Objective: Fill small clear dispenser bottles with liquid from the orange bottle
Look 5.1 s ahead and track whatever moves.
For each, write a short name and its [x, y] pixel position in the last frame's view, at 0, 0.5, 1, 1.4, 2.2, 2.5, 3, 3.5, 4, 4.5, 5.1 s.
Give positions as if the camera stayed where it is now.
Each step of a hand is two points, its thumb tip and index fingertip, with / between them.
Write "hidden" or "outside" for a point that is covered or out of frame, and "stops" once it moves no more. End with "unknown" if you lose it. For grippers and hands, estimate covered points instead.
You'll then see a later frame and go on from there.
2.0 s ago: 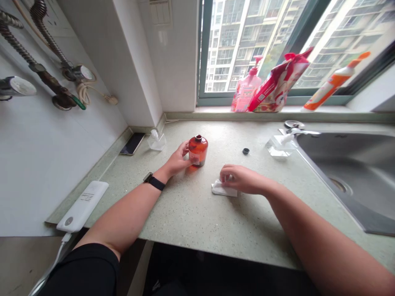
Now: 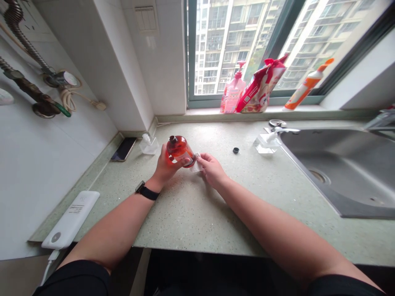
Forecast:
orange bottle: [180, 151] [180, 152] [185, 154] stops
folded white tissue: [197, 161] [203, 168] [216, 195] [216, 195] [216, 195] [216, 195] [219, 197] [219, 200] [215, 201] [222, 197] [222, 197]
clear square dispenser bottle: [265, 145] [265, 145] [265, 143] [266, 143] [215, 161] [217, 164] [217, 165] [217, 164] [216, 167] stops
white pump head with tube: [272, 136] [272, 136] [272, 136] [273, 135] [218, 150] [220, 154] [221, 155] [221, 154] [220, 155] stops
left hand: [190, 161]/[176, 146] [190, 164]/[178, 147] [192, 162]/[183, 148] [188, 160]/[178, 143] [218, 167]/[210, 151] [217, 178]/[206, 171] [221, 191]/[221, 194] [224, 197]/[219, 195] [223, 197]/[215, 198] [221, 175]/[212, 155] [220, 174]/[213, 160]
right hand: [194, 155]/[196, 159] [205, 162]/[204, 164] [267, 138]/[269, 137] [259, 144]/[275, 137] [215, 169]/[214, 151] [218, 169]/[215, 153] [217, 162]/[213, 153] [216, 160]/[212, 154] [212, 162]/[215, 159] [211, 164]/[214, 156] [213, 165]/[213, 160]

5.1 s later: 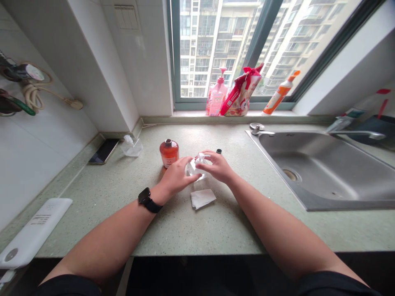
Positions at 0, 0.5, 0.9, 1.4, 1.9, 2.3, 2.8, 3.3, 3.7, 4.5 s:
white pump head with tube: [200, 158] [201, 158] [201, 158] [200, 157] [201, 156] [212, 151] [214, 151] [218, 149] [225, 156] [237, 148]
right hand: [194, 166]/[195, 162] [202, 163]/[201, 161] [199, 164]/[200, 156] [195, 166]/[195, 158] [196, 164]/[195, 159] [206, 158]/[204, 150] [210, 159]/[209, 146] [214, 155]/[215, 147] [220, 162]/[218, 157] [233, 151]/[236, 147]

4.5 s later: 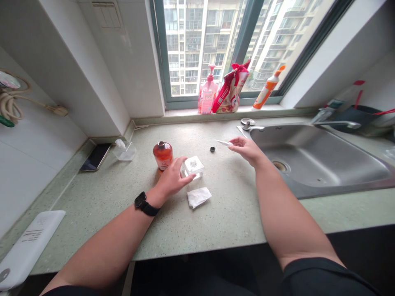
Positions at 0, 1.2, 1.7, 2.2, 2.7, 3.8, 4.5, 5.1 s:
orange bottle: [163, 155] [163, 155] [163, 155] [163, 155] [163, 157] [169, 152] [170, 152] [172, 154]
clear square dispenser bottle: [193, 169] [193, 168] [193, 167] [193, 168] [194, 165] [196, 133] [195, 138] [196, 141]
white pump head with tube: [230, 145] [228, 151] [226, 152] [226, 152] [226, 152] hidden hidden hidden
left hand: [194, 175]/[189, 161] [194, 175]/[189, 161] [195, 175]/[189, 156] [154, 145]/[145, 135] [170, 166]/[163, 147] [178, 162]/[166, 141] [176, 161]/[168, 145] [178, 163]/[170, 145]
right hand: [226, 148]/[228, 144] [227, 150]/[228, 148] [200, 175]/[194, 156] [198, 177]/[194, 162] [198, 173]/[195, 159] [196, 142]/[200, 126] [197, 149]/[196, 130] [198, 151]/[195, 134]

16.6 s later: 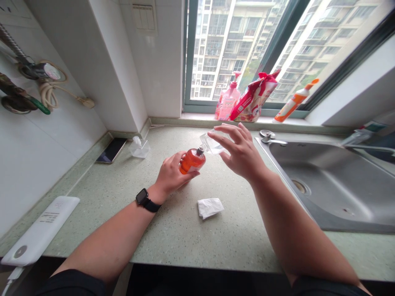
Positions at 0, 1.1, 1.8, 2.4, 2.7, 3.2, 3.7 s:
clear square dispenser bottle: [215, 142] [214, 143] [213, 143] [212, 143] [211, 143] [206, 142] [203, 141]
right hand: [223, 150]/[207, 135] [223, 150]/[205, 138] [223, 148]/[201, 138] [221, 147]/[198, 138] [219, 147]/[197, 140] [214, 145]/[194, 140] [210, 144]/[189, 140]

